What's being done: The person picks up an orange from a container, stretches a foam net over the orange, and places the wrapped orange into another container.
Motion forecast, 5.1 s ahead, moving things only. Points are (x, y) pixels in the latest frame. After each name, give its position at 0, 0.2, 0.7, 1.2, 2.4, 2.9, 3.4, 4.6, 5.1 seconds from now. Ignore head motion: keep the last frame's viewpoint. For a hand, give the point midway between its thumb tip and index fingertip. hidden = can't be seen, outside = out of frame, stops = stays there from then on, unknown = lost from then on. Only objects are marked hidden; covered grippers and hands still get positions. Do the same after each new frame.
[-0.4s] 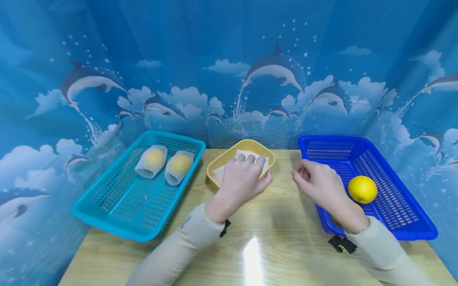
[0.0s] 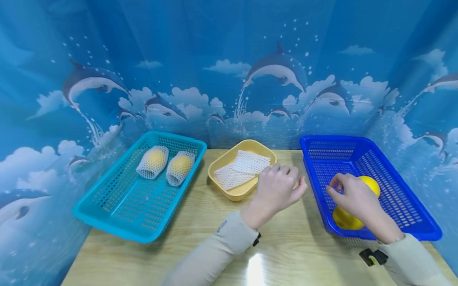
yellow orange: (348, 218) (348, 218) (347, 214) hidden (349, 201) (346, 199) (327, 199) (260, 225) (256, 229)
left hand: (296, 179) (308, 187) (322, 203) (323, 203) (316, 199) (300, 203) (291, 215) (257, 232) (260, 230)
right hand: (328, 190) (339, 201) (342, 211) unknown

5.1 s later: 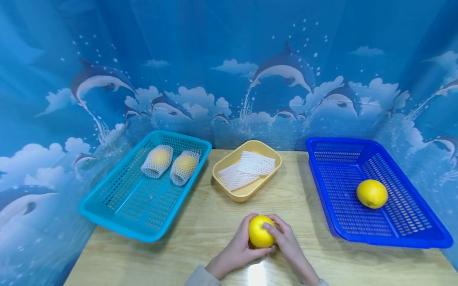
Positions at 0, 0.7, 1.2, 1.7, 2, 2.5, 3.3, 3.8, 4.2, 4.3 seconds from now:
right hand: (262, 221) (262, 221) (268, 217) (270, 209) (271, 197) (267, 176) (258, 164) (257, 168) stops

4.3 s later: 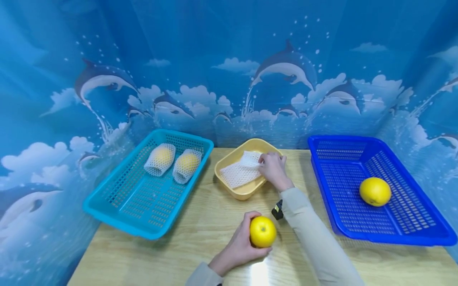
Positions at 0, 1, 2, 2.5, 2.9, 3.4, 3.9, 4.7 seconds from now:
white foam net: (253, 160) (257, 147) (260, 156) (268, 173) (265, 198) (263, 216) (260, 220) (259, 237)
left hand: (265, 233) (267, 232) (265, 229) (253, 209) (244, 208) (249, 211) (243, 212) (244, 223)
right hand: (260, 167) (266, 156) (267, 170) (269, 182) (268, 206) (266, 231) (276, 220) (272, 216)

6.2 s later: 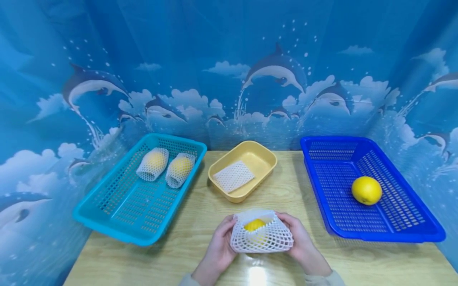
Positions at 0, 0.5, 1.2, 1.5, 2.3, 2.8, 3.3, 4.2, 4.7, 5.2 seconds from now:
white foam net: (261, 234) (258, 236) (257, 236) (260, 236) (260, 236) (259, 236) (255, 234) (254, 231) stops
left hand: (235, 219) (237, 220) (233, 220) (235, 218) (262, 232) (262, 235) (258, 233) (257, 230) (252, 232) (253, 233)
right hand: (271, 215) (269, 221) (269, 222) (268, 222) (269, 225) (268, 220) (261, 220) stops

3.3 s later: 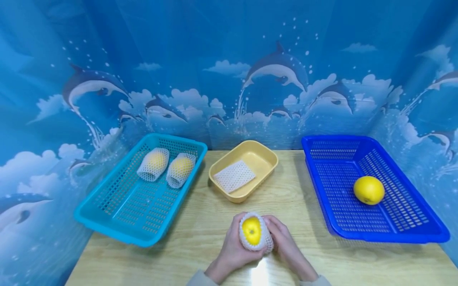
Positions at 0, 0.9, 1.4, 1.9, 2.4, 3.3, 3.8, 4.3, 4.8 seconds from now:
yellow orange: (254, 233) (253, 230) (252, 230) (252, 230) (251, 227) (254, 225) (257, 222) stops
white foam net: (256, 234) (255, 232) (254, 232) (252, 232) (254, 231) (257, 232) (258, 228) (258, 225) (255, 225)
left hand: (259, 233) (258, 231) (253, 232) (254, 233) (252, 232) (254, 227) (250, 221) (246, 219) (244, 214)

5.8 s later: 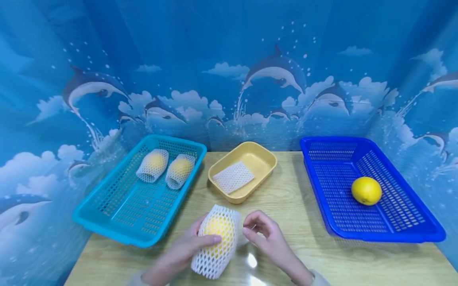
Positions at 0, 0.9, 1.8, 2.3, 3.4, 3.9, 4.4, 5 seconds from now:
yellow orange: (218, 235) (162, 211) (132, 186) (129, 194) stops
white foam net: (216, 241) (159, 216) (130, 190) (126, 198) (128, 201) (125, 200) stops
left hand: (221, 225) (164, 199) (135, 181) (127, 186) (130, 190) (138, 194) (165, 197) (214, 183)
right hand: (244, 227) (203, 201) (179, 205) (178, 206) (179, 205) (185, 205) (206, 199) (243, 193)

